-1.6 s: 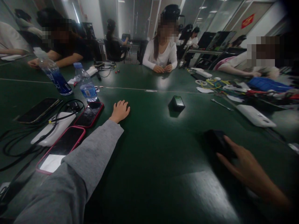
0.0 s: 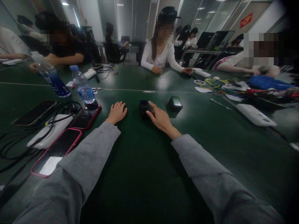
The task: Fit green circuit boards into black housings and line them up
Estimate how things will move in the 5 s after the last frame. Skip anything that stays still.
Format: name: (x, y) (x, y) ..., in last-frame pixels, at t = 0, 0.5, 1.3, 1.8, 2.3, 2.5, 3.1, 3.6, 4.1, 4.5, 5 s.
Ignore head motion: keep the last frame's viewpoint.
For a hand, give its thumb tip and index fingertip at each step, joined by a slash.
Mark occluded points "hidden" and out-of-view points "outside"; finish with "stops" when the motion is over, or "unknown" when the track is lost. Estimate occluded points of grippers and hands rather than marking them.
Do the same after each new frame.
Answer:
black plastic housing: (175, 105) (173, 105) (152, 107) stops
green circuit board with small screen: (176, 101) (175, 102) (153, 104) stops
left hand: (126, 108)/(125, 104) (126, 108)/(126, 104) (126, 105)/(126, 102) (126, 105)/(125, 103) (126, 106)/(126, 103) (126, 106)/(126, 103) (126, 106)/(126, 103) (129, 106)/(129, 101) (134, 112)/(142, 104) (133, 111)/(138, 103) (133, 111)/(138, 102)
right hand: (147, 112)/(150, 102) (172, 106)/(178, 99) (151, 113)/(152, 104) (151, 113)/(153, 103) (151, 113)/(153, 104) (151, 113)/(152, 103) (150, 112)/(152, 104) (146, 113)/(151, 104) (145, 115)/(151, 104) (149, 114)/(151, 103) (148, 113)/(151, 104)

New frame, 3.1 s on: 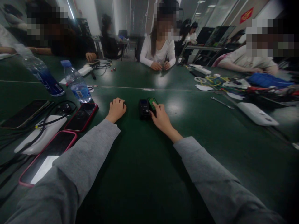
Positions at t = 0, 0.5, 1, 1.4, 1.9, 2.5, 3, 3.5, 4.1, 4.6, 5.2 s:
black plastic housing: (144, 108) (141, 109) (140, 108) (139, 107) (139, 107) (139, 106) (137, 107) stops
left hand: (125, 105)/(124, 102) (128, 105)/(128, 100) (133, 112)/(142, 103) (132, 111)/(137, 102) (132, 111)/(138, 101) (131, 111)/(138, 100) (129, 110)/(138, 99) (133, 107)/(140, 102) (132, 103)/(136, 95) (134, 105)/(136, 98) (135, 104)/(136, 98)
right hand: (151, 112)/(153, 103) (146, 113)/(151, 103) (145, 115)/(151, 103) (149, 114)/(152, 102) (148, 113)/(151, 103) (142, 114)/(143, 106) (140, 115)/(144, 104) (136, 120)/(139, 108) (138, 119)/(137, 106) (138, 119)/(135, 109) (153, 111)/(159, 103)

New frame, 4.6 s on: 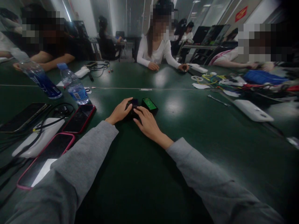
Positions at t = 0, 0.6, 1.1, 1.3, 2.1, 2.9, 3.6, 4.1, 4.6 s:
left hand: (131, 105)/(133, 98) (132, 105)/(133, 98) (132, 105)/(133, 98) (132, 105)/(133, 98) (132, 105)/(133, 98) (136, 111)/(134, 97) (135, 119)/(133, 96) (137, 117)/(133, 96) (137, 116)/(133, 96)
right hand: (135, 119)/(132, 110) (150, 111)/(156, 103) (154, 112)/(155, 103) (150, 113)/(152, 104) (157, 112)/(154, 101) (150, 112)/(148, 102) (148, 113)/(152, 102) (144, 115)/(143, 104) (143, 115)/(142, 103)

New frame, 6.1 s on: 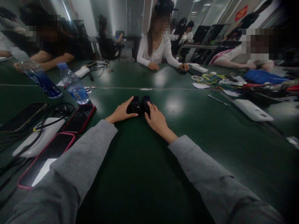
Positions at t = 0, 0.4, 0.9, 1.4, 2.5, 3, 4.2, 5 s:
black plastic housing: (135, 105) (135, 105) (135, 105) hidden (136, 106) (136, 106) (147, 92) (147, 103)
black plastic housing: (146, 105) (150, 104) (150, 104) (149, 104) (169, 103) (159, 99) (162, 105) (162, 105)
right hand: (146, 113)/(148, 102) (150, 112)/(152, 102) (149, 111)/(152, 102) (149, 112)/(152, 102) (169, 108)/(173, 102) (159, 107)/(161, 99) (143, 102)/(150, 88) (129, 116)/(125, 107)

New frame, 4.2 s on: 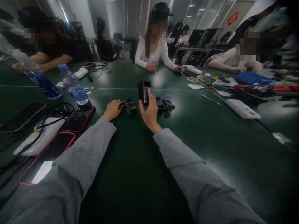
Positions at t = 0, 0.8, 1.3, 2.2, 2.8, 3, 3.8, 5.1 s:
black plastic housing: (144, 92) (145, 103) (145, 103) (145, 103) (143, 106) (145, 105) stops
right hand: (141, 102)/(147, 89) (128, 115)/(124, 107) (136, 105)/(134, 96) (131, 113)/(128, 104) (141, 107)/(139, 101) (151, 105)/(150, 97) (168, 104)/(166, 103) (158, 109)/(155, 103)

